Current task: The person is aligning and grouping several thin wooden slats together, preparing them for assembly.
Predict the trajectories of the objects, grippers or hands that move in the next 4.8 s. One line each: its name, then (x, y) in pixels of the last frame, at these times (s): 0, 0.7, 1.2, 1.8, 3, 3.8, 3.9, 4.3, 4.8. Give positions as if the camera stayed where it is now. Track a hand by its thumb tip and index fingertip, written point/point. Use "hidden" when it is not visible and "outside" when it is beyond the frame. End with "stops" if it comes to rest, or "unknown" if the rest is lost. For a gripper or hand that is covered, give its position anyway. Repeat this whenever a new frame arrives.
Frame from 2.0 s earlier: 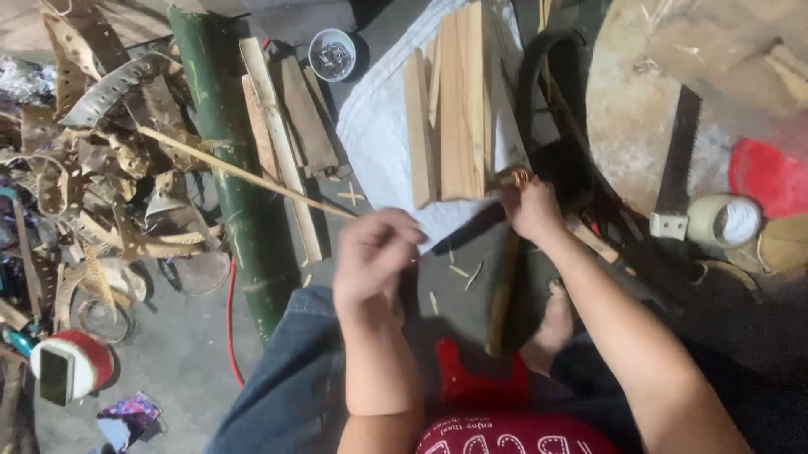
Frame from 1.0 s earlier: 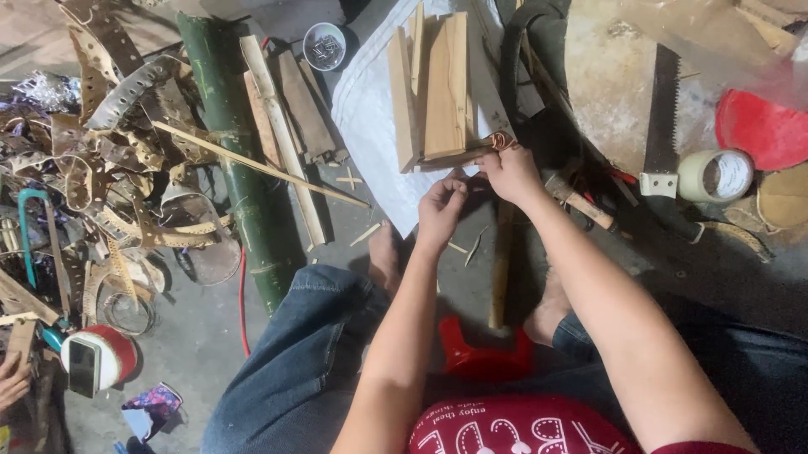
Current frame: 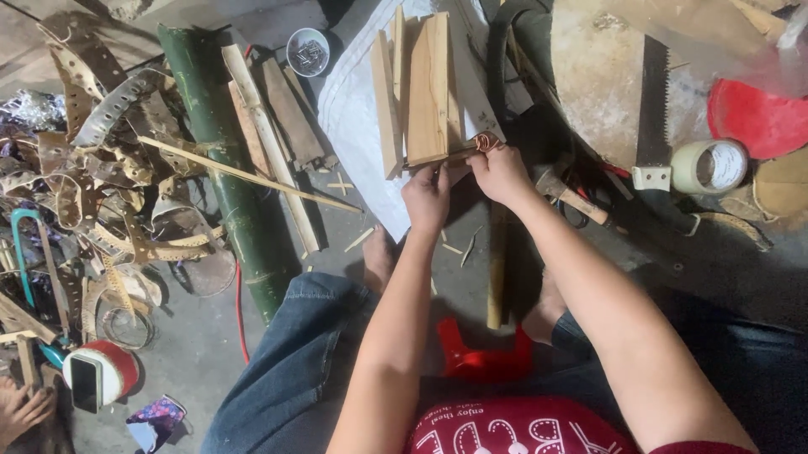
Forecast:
claw hammer with wooden handle: (569, 198) (569, 198) (569, 198) (569, 198) (572, 196) (577, 195) (575, 195) (637, 177) (666, 167)
left hand: (440, 164)/(443, 169) (450, 168)/(444, 175) (448, 170)/(445, 170) (448, 168)/(447, 169) (451, 171)/(446, 179) (459, 170)/(453, 178) stops
right hand: (473, 147)/(475, 160) (478, 148)/(480, 159) (478, 147)/(480, 161) (477, 143)/(480, 158) (576, 166)/(576, 163) (580, 209)/(588, 193) (573, 210)/(585, 192) (631, 191)/(645, 174) (646, 162)/(669, 156)

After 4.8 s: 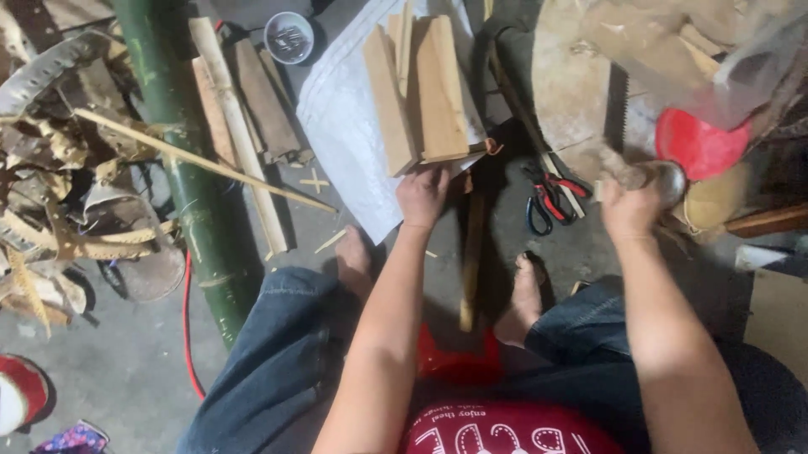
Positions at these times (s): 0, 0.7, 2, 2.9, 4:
claw hammer with wooden handle: (625, 180) (569, 215) (483, 186) (484, 189) (475, 191)
right hand: (608, 174)/(627, 171) (561, 216)/(524, 190) (472, 189)/(492, 199) (469, 194)/(487, 201) (455, 195)/(479, 208)

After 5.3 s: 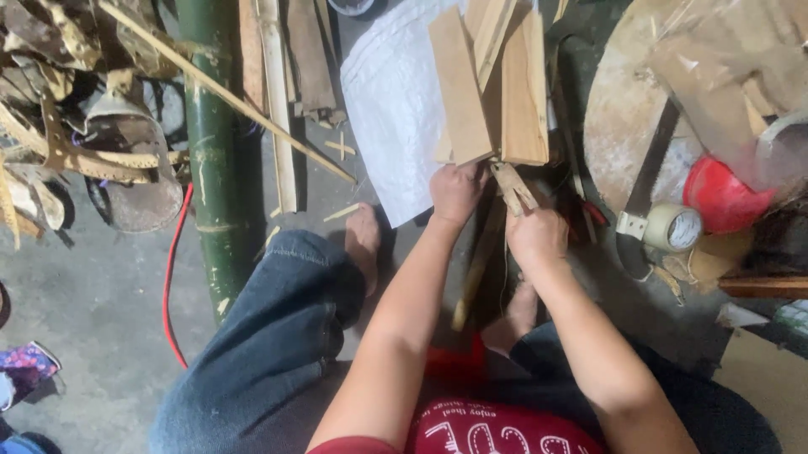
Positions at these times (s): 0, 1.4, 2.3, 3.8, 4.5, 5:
wooden slat assembly: (491, 83) (480, 87) (472, 85) (487, 83) stops
claw hammer with wooden handle: (516, 193) (533, 212) (510, 207) (501, 200) (505, 195) (509, 198)
right hand: (511, 201)/(526, 222) (528, 216)/(537, 208) (517, 220)/(519, 198) (513, 216)/(514, 182) (511, 206)/(513, 183) (516, 214)/(520, 202)

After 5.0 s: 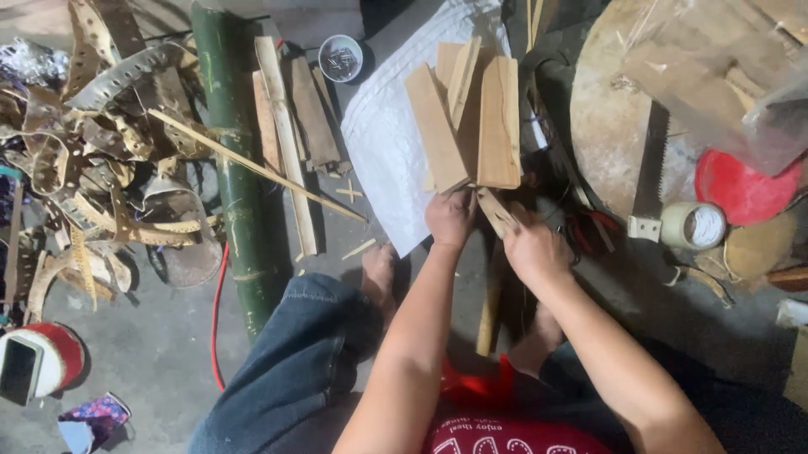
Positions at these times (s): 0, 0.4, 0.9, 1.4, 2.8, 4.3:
claw hammer with wooden handle: (501, 216) (531, 218) (494, 211) stops
right hand: (510, 230)/(514, 218) (522, 225)/(532, 223) (498, 217)/(501, 197) (502, 220)/(502, 195) (506, 219)/(517, 210) (505, 222)/(505, 200)

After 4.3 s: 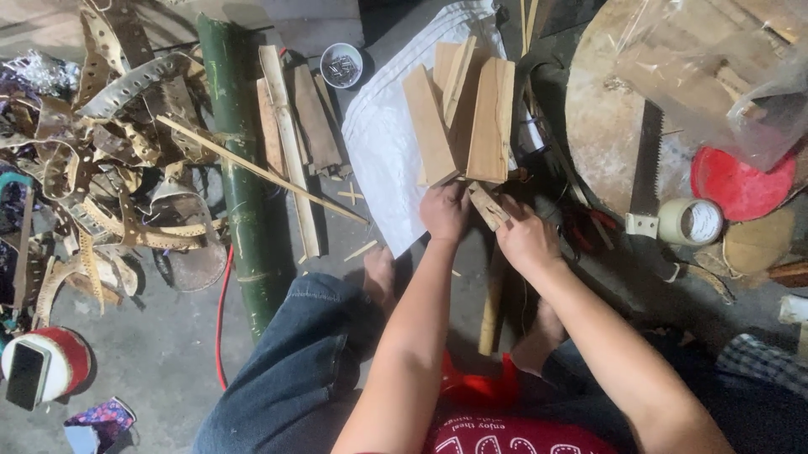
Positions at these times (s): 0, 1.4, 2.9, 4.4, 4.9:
claw hammer with wooden handle: (490, 209) (471, 218) (473, 223) (500, 227) (562, 212)
left hand: (468, 187)/(462, 191) (462, 195)/(457, 202) (465, 192)/(461, 192) (467, 190)/(464, 191) (436, 197)/(400, 174)
right hand: (501, 221)/(501, 200) (483, 218)/(499, 211) (501, 228)/(502, 202) (518, 238)/(520, 212) (567, 223)/(575, 211)

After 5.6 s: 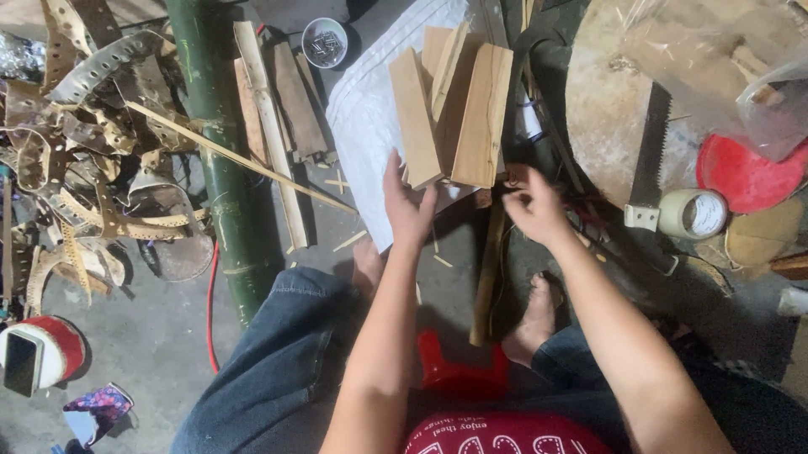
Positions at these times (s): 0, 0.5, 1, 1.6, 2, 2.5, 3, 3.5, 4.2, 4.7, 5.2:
wooden slat assembly: (451, 111) (429, 113) (426, 112) (422, 113) (422, 112) (425, 100) (436, 98) (436, 95) (437, 98) (435, 97) (422, 110)
left hand: (431, 181)/(388, 150) (423, 192)/(379, 150) (419, 188)/(383, 140) (392, 151)/(368, 133) (410, 164)/(373, 129) (414, 164)/(381, 125) (414, 159)/(387, 126) (424, 151)/(398, 116) (419, 151)/(398, 120) stops
right hand: (507, 199)/(511, 172) (499, 169)/(485, 143) (483, 172)/(476, 160) (526, 150)/(513, 130) (443, 152)/(465, 121) (455, 153)/(472, 121) (461, 155)/(473, 127) (464, 152)/(479, 121) (465, 149)/(479, 121) (461, 151)/(474, 122) (453, 153)/(455, 133)

